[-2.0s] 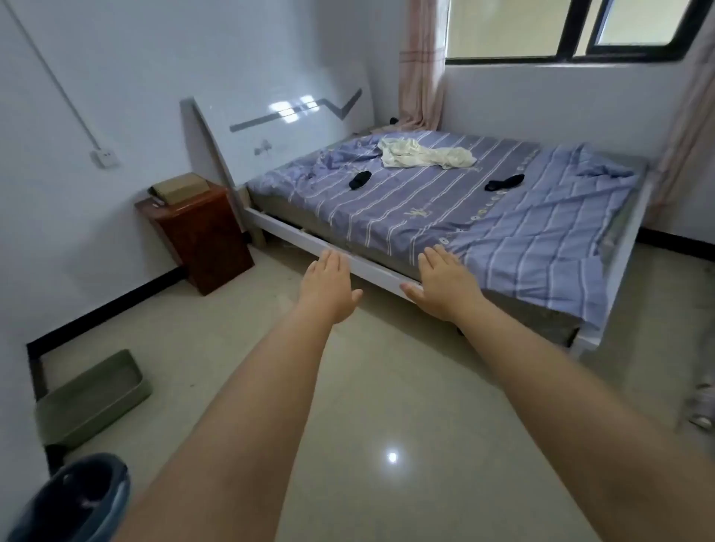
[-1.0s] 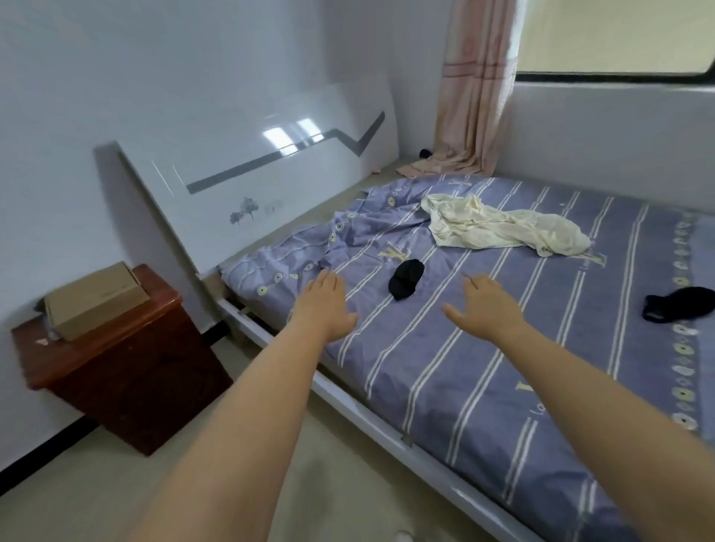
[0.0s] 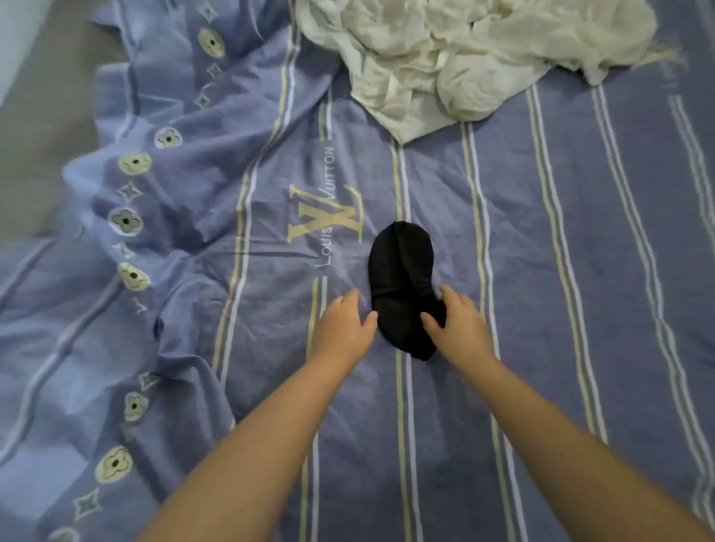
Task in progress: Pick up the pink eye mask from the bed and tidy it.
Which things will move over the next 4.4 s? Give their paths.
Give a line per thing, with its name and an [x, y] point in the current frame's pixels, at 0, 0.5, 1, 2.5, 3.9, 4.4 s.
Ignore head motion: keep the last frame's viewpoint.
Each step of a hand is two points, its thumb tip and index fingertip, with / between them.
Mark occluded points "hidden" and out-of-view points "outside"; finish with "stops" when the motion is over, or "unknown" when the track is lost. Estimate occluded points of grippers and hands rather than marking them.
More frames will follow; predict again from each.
pink eye mask with black back: [403, 288] [413, 329] [428, 315] hidden hidden hidden
left hand: [373, 311]/[358, 298] [375, 313]/[390, 307] [425, 343]/[411, 310] unknown
right hand: [424, 313]/[436, 293] [443, 314]/[432, 307] [459, 345]/[452, 338] unknown

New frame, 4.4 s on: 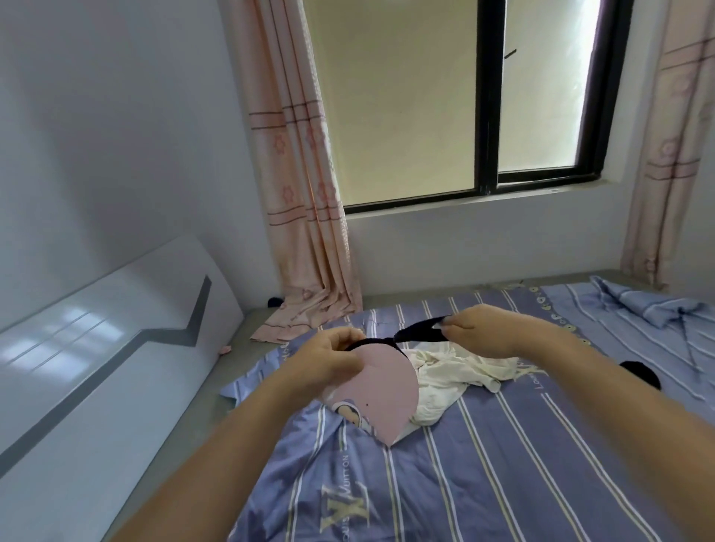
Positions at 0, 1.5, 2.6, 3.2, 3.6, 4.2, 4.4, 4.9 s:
pink eye mask with black back: [378, 389] [400, 391] [433, 437] [429, 413] [417, 440] [435, 458] [423, 469] [414, 441]
left hand: [367, 366]/[374, 353] [374, 374]/[380, 363] [382, 382]/[389, 380] [381, 389]/[386, 389] [370, 380]/[377, 384] [369, 399]/[369, 406] [378, 387]/[375, 411] [379, 420]/[364, 445]
right hand: [438, 323]/[444, 338] [429, 363]/[412, 354] [424, 389]/[417, 391] [429, 363]/[426, 361] [406, 390]/[387, 382] [414, 411]/[404, 390] [397, 430]/[389, 410] [417, 393]/[412, 378]

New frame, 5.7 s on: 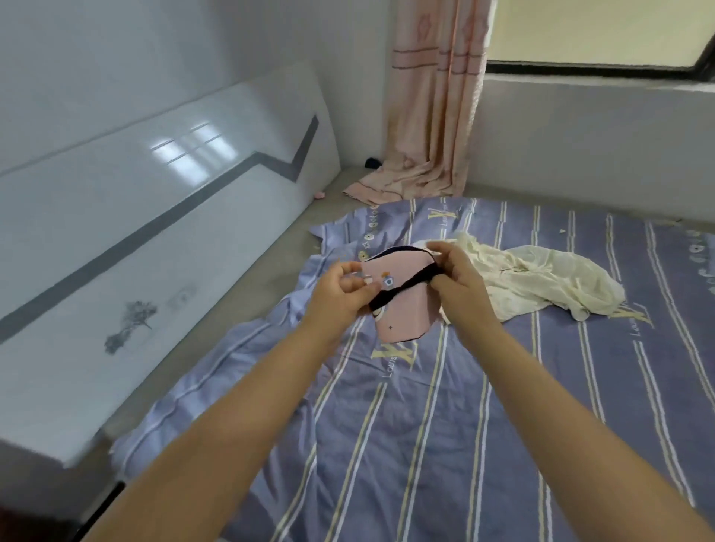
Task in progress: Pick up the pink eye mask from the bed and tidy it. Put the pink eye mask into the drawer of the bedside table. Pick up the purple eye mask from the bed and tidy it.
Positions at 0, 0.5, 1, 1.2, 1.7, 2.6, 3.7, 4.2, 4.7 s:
pink eye mask with black back: [401, 294] outside outside outside outside outside hidden hidden hidden
left hand: [375, 285]/[373, 273] outside outside outside outside outside outside outside outside
right hand: [433, 278]/[417, 246] outside outside outside outside outside outside outside outside

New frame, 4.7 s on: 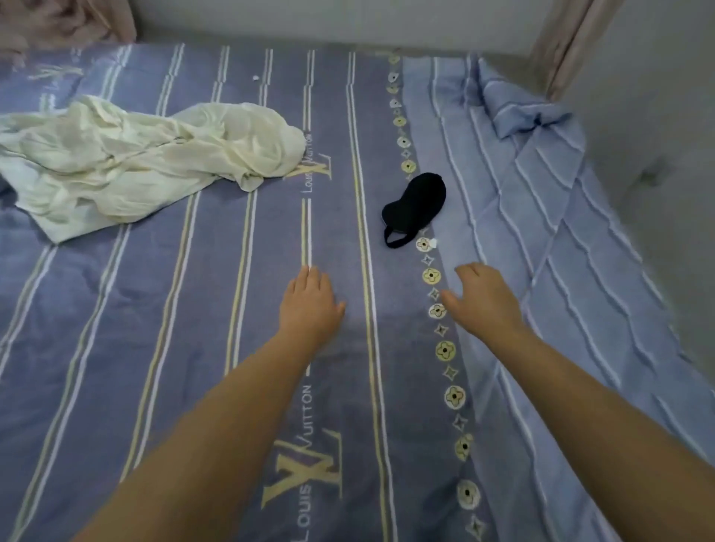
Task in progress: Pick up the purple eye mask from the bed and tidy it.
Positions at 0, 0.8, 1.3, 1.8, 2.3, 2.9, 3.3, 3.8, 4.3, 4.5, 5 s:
purple eye mask with black back: [416, 206] [416, 219] [451, 274] outside hidden hidden hidden hidden hidden hidden hidden
left hand: [341, 297]/[320, 267] [349, 297]/[328, 279] [431, 281]/[426, 266] unknown
right hand: [446, 288]/[460, 274] [418, 244]/[408, 233] [483, 258]/[467, 242] outside unknown

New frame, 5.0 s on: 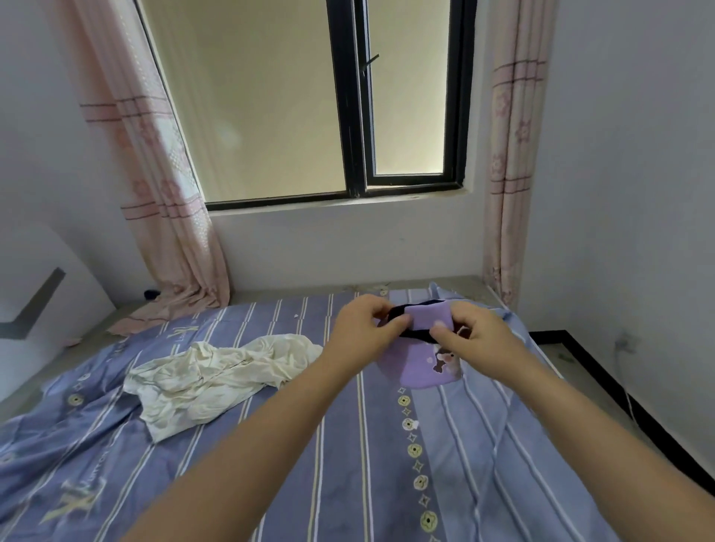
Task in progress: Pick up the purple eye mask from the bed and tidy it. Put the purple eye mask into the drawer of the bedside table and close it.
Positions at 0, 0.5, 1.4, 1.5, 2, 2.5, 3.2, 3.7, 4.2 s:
purple eye mask with black back: [420, 345] [438, 344] outside outside hidden hidden hidden hidden hidden
left hand: [404, 311]/[402, 316] [378, 348]/[395, 342] outside outside unknown
right hand: [430, 321]/[435, 328] [439, 308]/[440, 326] outside outside unknown

